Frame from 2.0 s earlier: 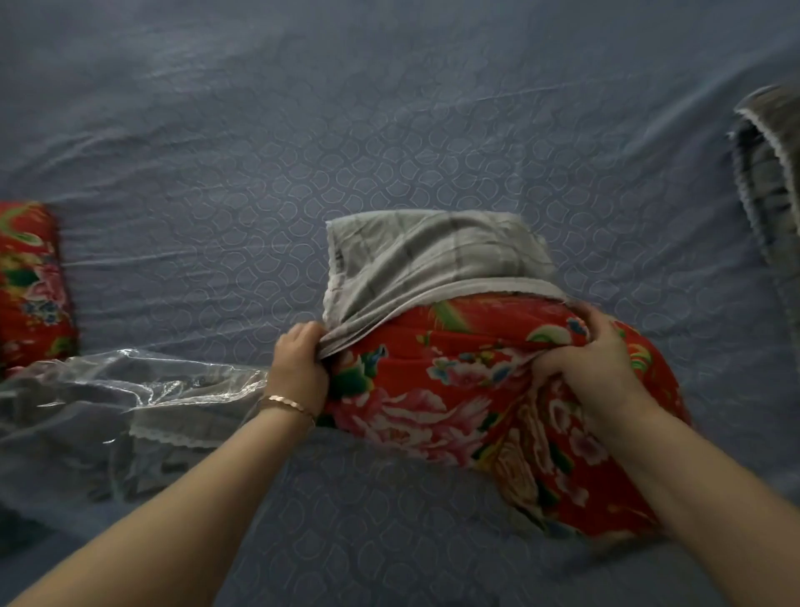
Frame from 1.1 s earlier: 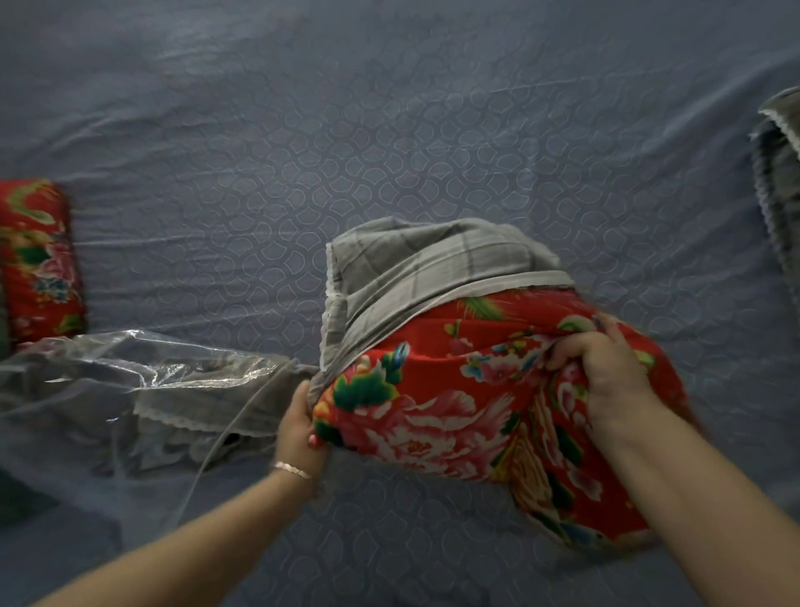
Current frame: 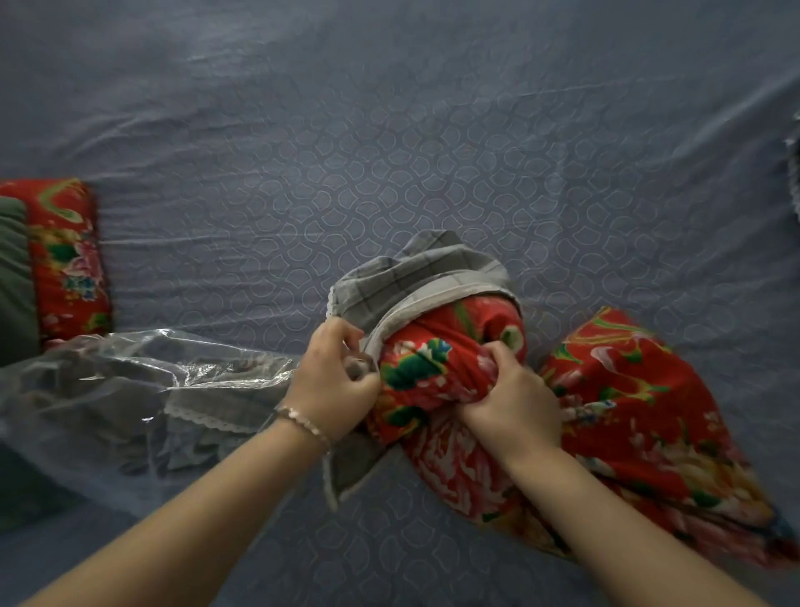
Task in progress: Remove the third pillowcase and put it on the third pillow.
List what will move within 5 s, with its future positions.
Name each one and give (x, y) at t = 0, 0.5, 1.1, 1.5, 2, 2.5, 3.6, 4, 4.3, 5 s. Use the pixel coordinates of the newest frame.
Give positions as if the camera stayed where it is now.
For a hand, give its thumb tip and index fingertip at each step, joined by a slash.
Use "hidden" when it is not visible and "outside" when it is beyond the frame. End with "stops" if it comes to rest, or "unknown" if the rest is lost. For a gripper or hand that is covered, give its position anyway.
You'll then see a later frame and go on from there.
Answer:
grey plaid pillowcase: (406, 282) (421, 301) (448, 303) (452, 294) (431, 283) (409, 268) (398, 406) (488, 303) (456, 286) (435, 317)
red floral pillow: (569, 426) (587, 423) (604, 427) (595, 417) (587, 426) (592, 445) (584, 481) (578, 523) (557, 464) (558, 487)
left hand: (375, 365)/(366, 347) (466, 389)/(448, 364) (390, 375)/(391, 356) (463, 444)/(472, 439) (425, 369)/(408, 342) (377, 379)/(360, 381) (469, 255)/(454, 280) (612, 403)/(580, 409) (381, 340)/(386, 319) (364, 385)/(356, 376)
right hand: (454, 388)/(471, 349) (452, 381)/(501, 323) (489, 364)/(511, 323) (524, 291)/(543, 275) (467, 534)/(538, 431) (594, 366)/(554, 347) (508, 432)/(500, 402) (507, 409)/(537, 342) (523, 374)/(567, 332) (394, 485)/(416, 429)

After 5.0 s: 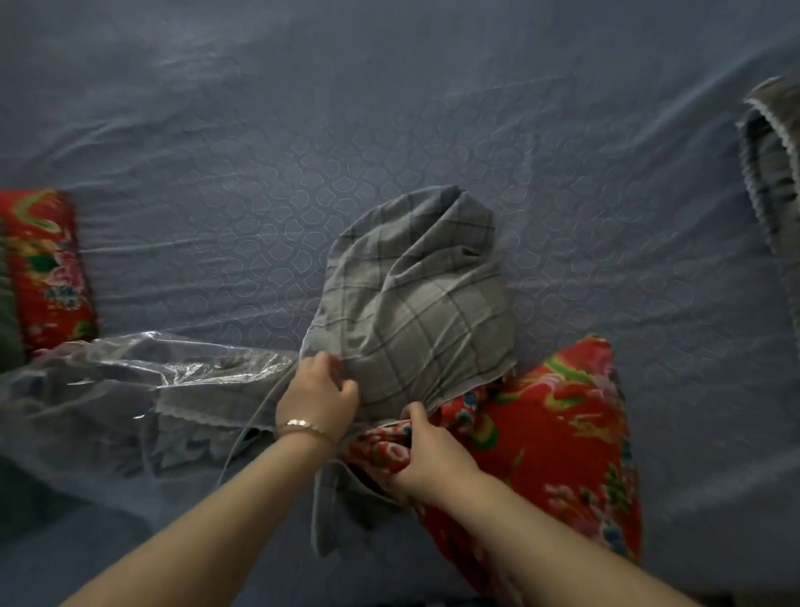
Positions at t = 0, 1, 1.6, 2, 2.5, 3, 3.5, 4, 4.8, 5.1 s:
grey plaid pillowcase: (412, 307) (435, 353) (419, 331) (430, 341) (423, 362) (411, 377) (380, 381) (384, 345) (389, 343) (382, 350)
red floral pillow: (531, 457) (505, 492) stops
left hand: (348, 375)/(341, 367) (409, 303)/(397, 306) (412, 371)/(395, 368) (418, 377)/(399, 388) (401, 308)/(398, 302) (378, 331)/(366, 340) (296, 312)/(289, 320) (377, 369)/(367, 370) (405, 393)/(386, 390) (383, 396)/(373, 391)
right hand: (381, 466)/(399, 413) (480, 406)/(493, 394) (484, 330)/(488, 324) (507, 349)/(523, 351) (474, 388)/(495, 408) (474, 309)/(471, 309) (515, 387)/(539, 423) (440, 330)/(447, 307) (447, 388)/(457, 366) (465, 388)/(459, 374)

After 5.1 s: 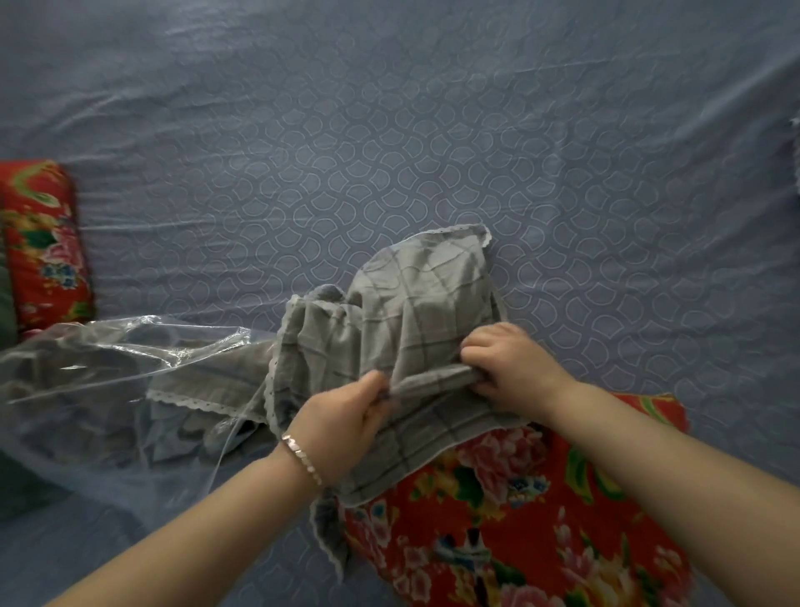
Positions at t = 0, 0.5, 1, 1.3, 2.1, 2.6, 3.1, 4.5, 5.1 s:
grey plaid pillowcase: (394, 350) (392, 372) (425, 400) (402, 400) (411, 339) (399, 359) (403, 370) (402, 357) (403, 369)
left hand: (393, 402)/(382, 396) (330, 405)/(307, 435) (425, 331)/(410, 314) (364, 316)/(357, 310) (371, 473)/(351, 464) (318, 380)/(311, 381) (305, 297)/(307, 299) (433, 384)/(425, 384) (354, 384)/(340, 397)
right hand: (482, 396)/(475, 380) (486, 381)/(479, 386) (507, 405)/(484, 384) (478, 365)/(481, 390) (423, 451)/(430, 452) (380, 470)/(375, 490) (369, 537)/(360, 540) (466, 356)/(479, 359) (505, 383)/(505, 373)

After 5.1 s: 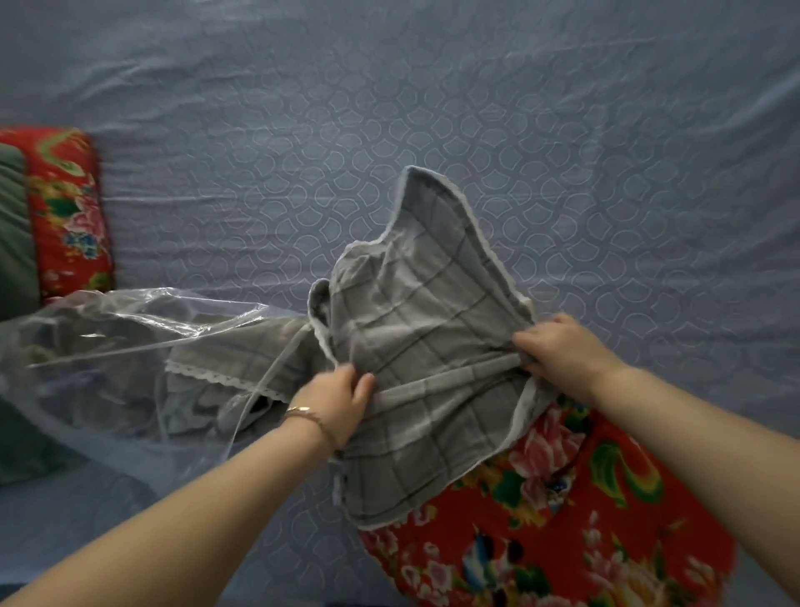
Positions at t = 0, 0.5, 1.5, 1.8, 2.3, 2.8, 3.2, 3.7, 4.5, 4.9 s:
grey plaid pillowcase: (422, 357) (446, 359) (451, 374) (444, 345) (463, 381) (437, 353) (447, 341) (463, 348) (426, 332) (422, 344)
red floral pillow: (550, 513) (550, 513) (550, 513) (550, 513) (550, 513) (550, 513) (550, 513) (550, 513) (550, 513) (533, 512)
left hand: (371, 369)/(356, 382) (437, 289)/(429, 289) (463, 331)/(447, 333) (474, 366)/(460, 374) (456, 277)/(454, 277) (319, 214)/(317, 215) (372, 219)/(367, 222) (383, 217)/(368, 205) (322, 418)/(321, 435) (380, 405)/(379, 413)
right hand: (529, 378)/(530, 367) (504, 348)/(517, 347) (522, 353)/(527, 373) (526, 354)/(530, 365) (564, 382)/(585, 405) (611, 402)/(609, 404) (517, 375)/(521, 399) (579, 390)/(589, 410) (382, 514)/(404, 454) (432, 504)/(440, 441)

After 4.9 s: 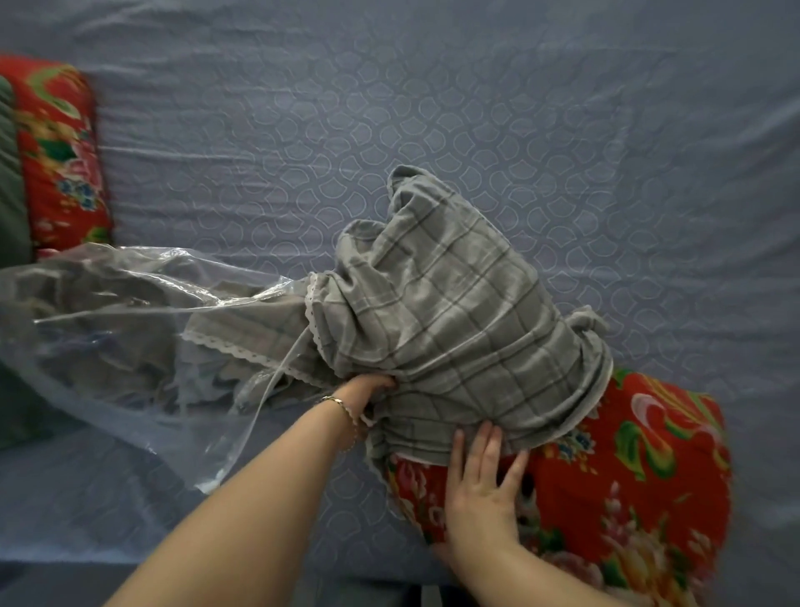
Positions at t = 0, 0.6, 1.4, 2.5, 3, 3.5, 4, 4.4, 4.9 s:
grey plaid pillowcase: (450, 325) (432, 307) (451, 320) (508, 285) (584, 279) (561, 264) (537, 302) (520, 311) (527, 319)
red floral pillow: (562, 488) (596, 500) (596, 493) (602, 555) (543, 474) stops
left hand: (408, 383)/(397, 392) (421, 428)/(413, 381) (402, 428)/(407, 449) (435, 262)/(408, 276) (569, 324)/(548, 307) (553, 343)/(536, 349) (483, 284)/(456, 262) (487, 291)/(469, 294) (487, 314)/(470, 315)
right hand: (456, 481)/(466, 420) (516, 420)/(496, 369) (485, 440)/(480, 409) (579, 380)/(587, 380) (723, 401)/(725, 412) (592, 357)/(583, 353) (613, 411)/(612, 400) (551, 293)/(564, 281) (584, 333)/(594, 337)

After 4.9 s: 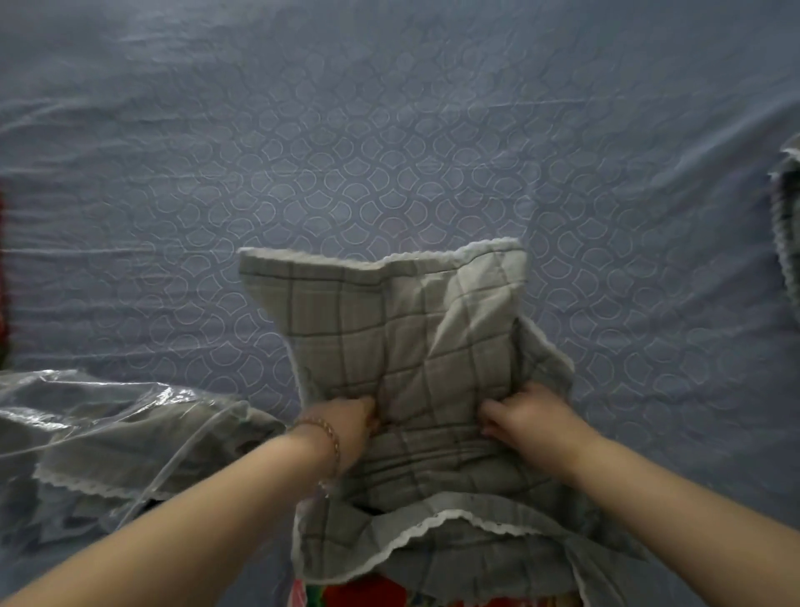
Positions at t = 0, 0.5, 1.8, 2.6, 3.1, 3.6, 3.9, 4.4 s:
grey plaid pillowcase: (428, 407) (450, 401) (458, 407) (454, 426) (466, 428) (425, 448) (426, 445) (425, 439)
left hand: (384, 404)/(373, 403) (409, 281)/(396, 285) (493, 416)/(485, 415) (490, 460)/(457, 446) (454, 335)/(445, 309) (331, 404)/(325, 373) (337, 404)/(307, 395) (337, 373)/(310, 376)
right hand: (485, 422)/(500, 424) (548, 341)/(556, 354) (565, 437)/(577, 466) (537, 499)/(536, 486) (570, 446)/(564, 456) (480, 377)/(484, 395) (519, 403)/(528, 416) (490, 425)/(520, 467)

